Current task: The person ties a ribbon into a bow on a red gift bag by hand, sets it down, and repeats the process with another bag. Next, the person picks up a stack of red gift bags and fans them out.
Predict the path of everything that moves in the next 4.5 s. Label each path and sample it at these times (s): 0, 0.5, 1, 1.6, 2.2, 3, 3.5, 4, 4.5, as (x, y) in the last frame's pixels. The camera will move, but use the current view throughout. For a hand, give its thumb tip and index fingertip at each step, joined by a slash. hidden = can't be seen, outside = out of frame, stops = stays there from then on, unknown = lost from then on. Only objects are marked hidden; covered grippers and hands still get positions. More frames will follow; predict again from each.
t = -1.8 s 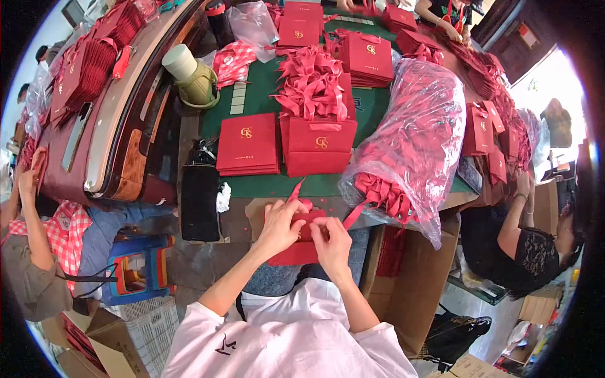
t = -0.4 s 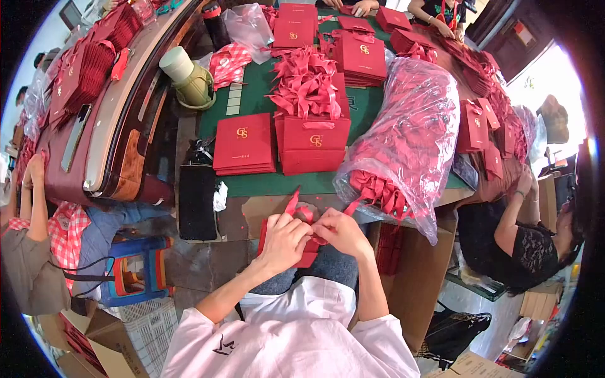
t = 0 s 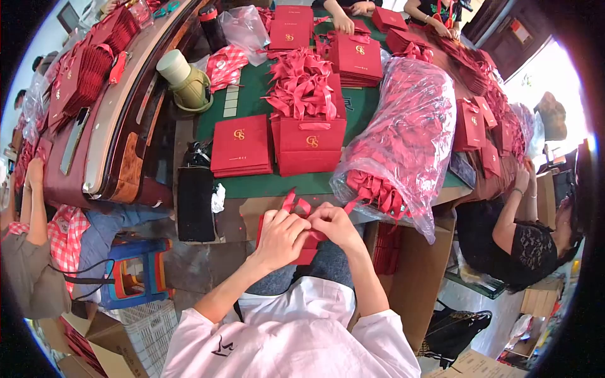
red gift bag: (293, 240) (298, 235) (291, 229) (285, 231) (287, 234) (285, 235) stops
red ribbon: (347, 208) (326, 214) (323, 226) (303, 224) (305, 235) (304, 232) (291, 221) (289, 226) (283, 224)
left hand: (306, 232)/(306, 230) (311, 230)/(309, 226) (297, 207)/(293, 200) (287, 229)/(291, 228) (293, 228)/(293, 228) (304, 237)/(299, 234) (264, 217)/(262, 204) (269, 218)/(268, 212) (272, 220)/(272, 218)
right hand: (308, 223)/(305, 223) (333, 205)/(332, 206) (342, 245)/(344, 239) (310, 240)/(307, 234) (298, 264)/(295, 261) (314, 237)/(318, 231) (288, 226)/(290, 221) (281, 223)/(285, 221) (279, 223)/(285, 224)

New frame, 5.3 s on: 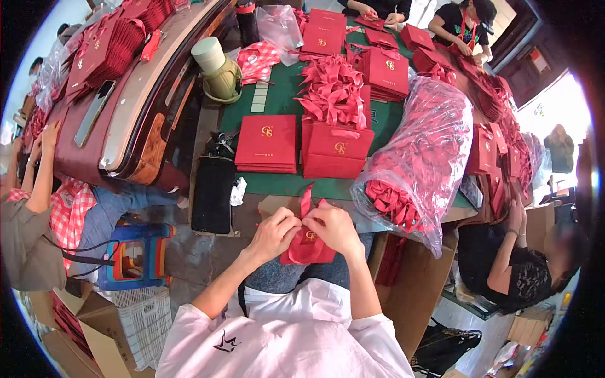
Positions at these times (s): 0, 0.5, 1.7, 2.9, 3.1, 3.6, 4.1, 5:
red gift bag: (308, 240) (310, 245) (308, 243) (313, 236) (314, 253) (325, 200) (341, 142) (333, 152)
red ribbon: (302, 258) (313, 261) (311, 257) (320, 248) (327, 237) (335, 172) (349, 134) (335, 144)
left hand: (297, 229)/(297, 225) (302, 228)/(301, 224) (310, 211)/(308, 206) (303, 239)/(303, 210) (302, 256)/(302, 230) (310, 196)/(303, 164) (331, 153)/(314, 122) (260, 173)/(272, 152)
right hand: (309, 222)/(309, 219) (309, 203)/(311, 201) (321, 213)/(324, 209) (338, 199)/(337, 199) (353, 184)/(350, 185) (373, 203)/(372, 195) (342, 230)/(340, 227) (321, 202)/(327, 182)

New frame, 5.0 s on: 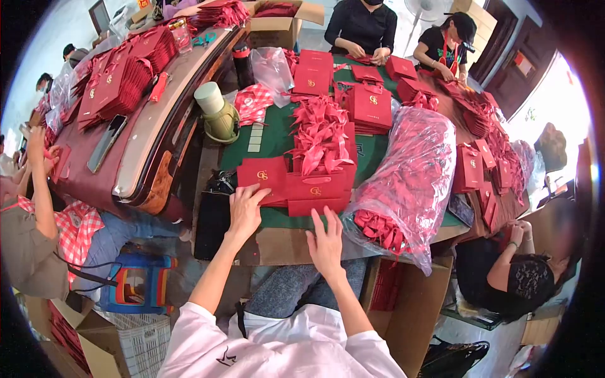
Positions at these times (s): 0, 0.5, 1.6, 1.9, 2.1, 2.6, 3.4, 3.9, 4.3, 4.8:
red gift bag: (263, 180) (259, 211) (305, 248) (305, 248) (305, 248) (305, 248) (303, 251) stops
red ribbon: hidden hidden (322, 243) (303, 256) (302, 265) (303, 261) (309, 258) (319, 250) (313, 265) (316, 251)
left hand: (256, 206)/(266, 187) (249, 238)/(257, 229) (309, 255)/(314, 259) (305, 242)/(312, 242) (290, 230)/(298, 229) (280, 237)/(284, 238) (307, 240)/(308, 230) (311, 240)/(313, 236) stops
right hand: (312, 231)/(316, 212) (316, 225)/(319, 208) (302, 276)/(300, 269) (300, 295)/(300, 289) (319, 278)/(322, 280) (348, 251)/(342, 255) (320, 242)/(326, 245) (316, 247)/(321, 250) stops

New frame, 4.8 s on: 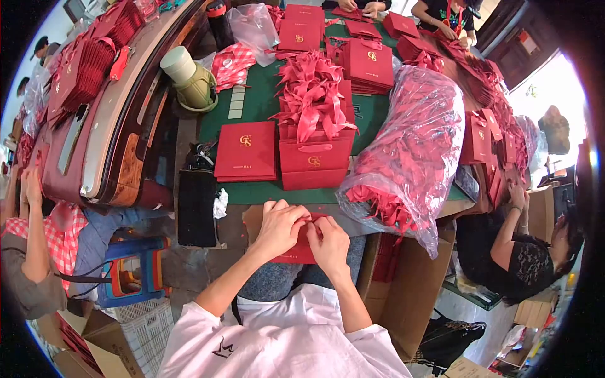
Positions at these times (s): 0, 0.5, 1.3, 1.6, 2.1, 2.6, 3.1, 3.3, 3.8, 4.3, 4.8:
red gift bag: (300, 239) (299, 246) (298, 248) (298, 250) (294, 254) (289, 253) (292, 256) (294, 257) (295, 253) stops
red ribbon: (310, 232) (310, 251) (311, 233) (314, 226) (306, 234) (301, 244) (310, 240) (310, 241) (318, 239) (316, 237) (314, 232)
left hand: (304, 221)/(307, 220) (304, 229)/(310, 226) (304, 223)/(306, 217) (298, 225)/(306, 215) (295, 234)/(301, 218) (279, 235)/(279, 223) (273, 229)/(272, 226) (275, 236)/(272, 231) (281, 231)/(283, 228) stops
right hand: (311, 227)/(317, 229) (322, 219)/(324, 218) (328, 204)/(330, 202) (306, 226)/(309, 224) (307, 225)/(308, 225) (290, 242)/(290, 238) (288, 241)/(291, 239) (288, 242)/(292, 239) (291, 245)/(294, 243) (291, 243)/(295, 240) (287, 240)/(292, 238)

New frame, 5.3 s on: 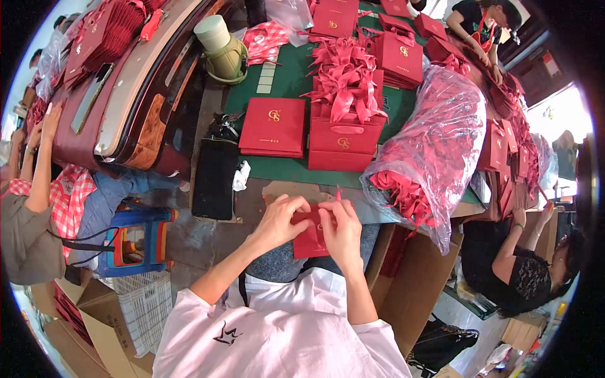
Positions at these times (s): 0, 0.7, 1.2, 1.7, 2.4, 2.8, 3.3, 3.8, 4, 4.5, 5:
red gift bag: (318, 231) (317, 234) (316, 234) (312, 237) (317, 237) (323, 247) (313, 241) (315, 221) (321, 221) stops
red ribbon: (331, 214) (328, 241) (327, 236) (325, 239) (328, 242) (343, 212) (330, 204) (333, 175) (333, 177) (334, 178) (326, 180)
red ribbon: hidden hidden hidden hidden hidden hidden hidden hidden hidden (405, 190) (367, 220)
left hand: (308, 221)/(306, 212) (310, 225)/(313, 223) (309, 204)/(304, 199) (316, 200)/(311, 199) (321, 212)/(323, 202) (313, 240)/(317, 209) (306, 235)/(304, 209) (333, 235)/(336, 214) (334, 239)/(337, 228) (330, 212)/(334, 203) (328, 214)/(332, 200)
right hand: (323, 212)/(325, 208) (319, 213)/(317, 214) (347, 188)/(349, 189) (334, 197)/(336, 197) (333, 205)/(331, 206) (359, 188)/(355, 191) (365, 200)/(372, 190) (347, 210)/(326, 204) (354, 212)/(347, 209) (398, 193)/(401, 189) (335, 243)/(340, 241)

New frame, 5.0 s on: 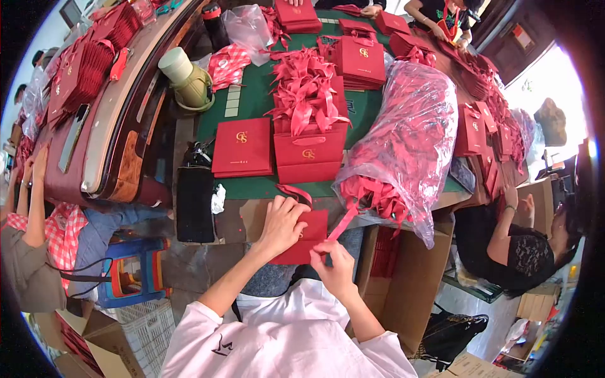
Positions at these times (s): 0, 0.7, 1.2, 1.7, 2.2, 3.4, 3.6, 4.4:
red ribbon: (341, 226) (347, 216) (348, 215) (322, 231) (324, 219) (322, 261) (312, 255) (306, 228)
left hand: (304, 225)/(306, 211) (305, 225)/(309, 217) (303, 226)/(309, 217) (311, 234)/(311, 227) (316, 236)/(314, 232) (314, 261)/(307, 243) (319, 272)/(319, 266) (277, 243)/(273, 238)
right hand: (312, 253)/(317, 250) (316, 225)/(318, 223) (313, 223)/(317, 220) (319, 224)/(321, 222) (318, 208)/(321, 208) (320, 229)/(320, 226) (310, 227)/(311, 224) (278, 251)/(279, 239)

